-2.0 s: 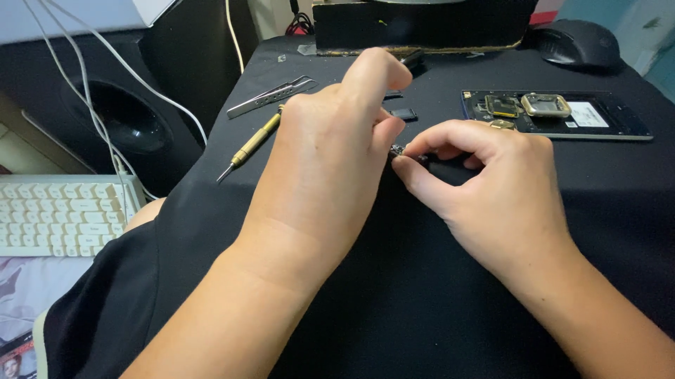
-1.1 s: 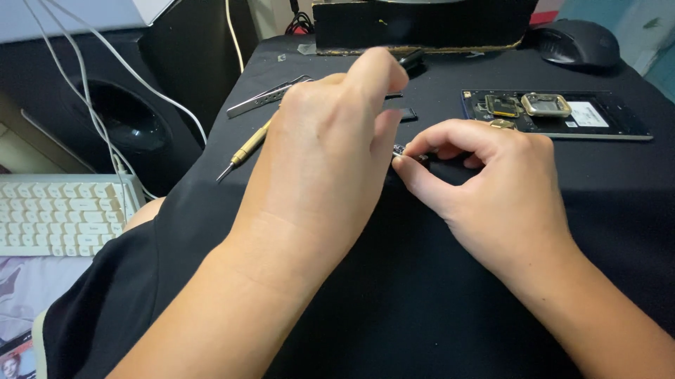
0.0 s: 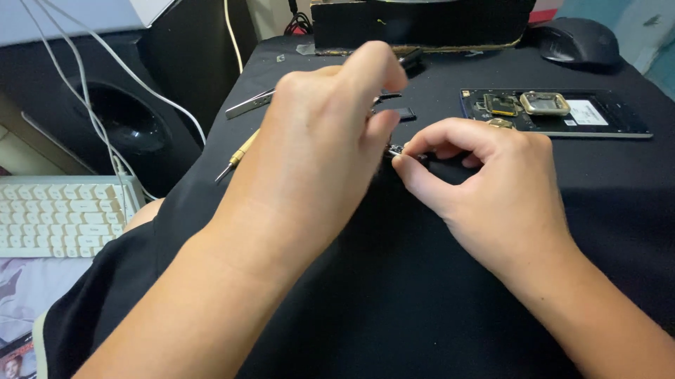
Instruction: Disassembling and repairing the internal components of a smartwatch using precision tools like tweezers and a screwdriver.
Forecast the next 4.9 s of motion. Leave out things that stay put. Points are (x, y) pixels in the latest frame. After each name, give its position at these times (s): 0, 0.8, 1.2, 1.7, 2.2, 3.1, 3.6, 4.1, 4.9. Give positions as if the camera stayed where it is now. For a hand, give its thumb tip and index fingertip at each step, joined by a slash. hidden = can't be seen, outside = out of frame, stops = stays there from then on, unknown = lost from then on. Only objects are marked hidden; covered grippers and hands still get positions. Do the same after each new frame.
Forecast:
brass screwdriver with red collar: hidden hidden hidden hidden (343, 113) (224, 95) (225, 78) (235, 83) (332, 112)
left hand: (370, 117)/(384, 84) (383, 121)/(377, 99) (362, 130)/(403, 85) (376, 122)/(387, 83) (373, 123)/(369, 75) (218, 100)/(245, 40) (230, 72)/(204, 34) (239, 87)/(224, 39) (332, 106)/(311, 45)
right hand: (402, 162)/(402, 162) (401, 163)/(404, 162) (402, 165)/(404, 162) (402, 163)/(405, 162) (399, 166)/(404, 165) (403, 170)/(410, 153) (399, 172)/(410, 152) (398, 176)/(411, 152) (400, 156)/(404, 147)

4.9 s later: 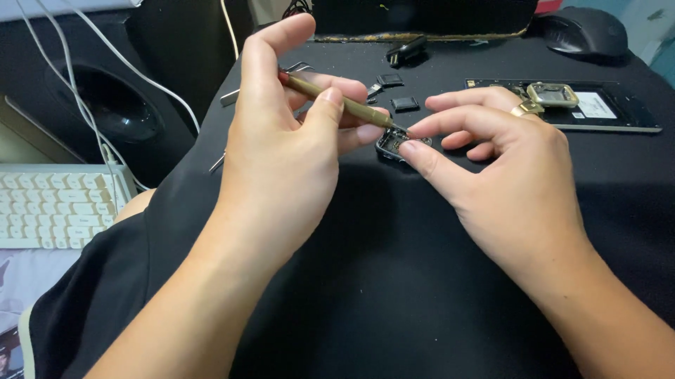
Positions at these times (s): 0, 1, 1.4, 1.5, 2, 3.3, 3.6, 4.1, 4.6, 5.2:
brass screwdriver with red collar: (335, 100) (338, 102) (332, 97) (326, 91) (347, 84) (359, 87) (362, 92) (361, 87) (363, 82) (367, 81)
left hand: (336, 94)/(314, 27) (339, 92)/(322, 30) (327, 84)/(303, 25) (327, 80)/(301, 17) (361, 97)/(358, 27) (357, 104)/(376, 33) (361, 110)/(383, 36) (367, 106)/(383, 45) (367, 109)/(388, 60) (374, 100)/(391, 59)
right hand: (405, 149)/(410, 139) (408, 152)/(411, 151) (395, 173)/(416, 139) (395, 169)/(414, 143) (399, 150)/(410, 151) (402, 146)/(409, 149) stops

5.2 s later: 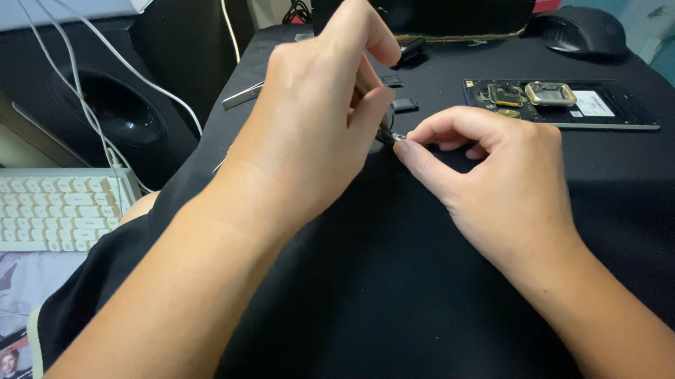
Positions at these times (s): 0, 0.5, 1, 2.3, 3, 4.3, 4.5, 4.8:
brass screwdriver with red collar: (362, 81) (361, 81) (331, 124) (320, 122) (333, 128) (337, 130) stops
left hand: (370, 100)/(384, 59) (386, 87)/(384, 44) (338, 92)/(317, 71) (323, 90)/(307, 70) (337, 97)/(318, 74) (342, 99)/(322, 75) (345, 94)/(326, 71) (347, 93)/(327, 72)
right hand: (403, 144)/(408, 149) (399, 148)/(407, 153) (405, 160)/(409, 139) (414, 151)/(414, 164) (414, 158)/(419, 162) (413, 161)/(418, 162) stops

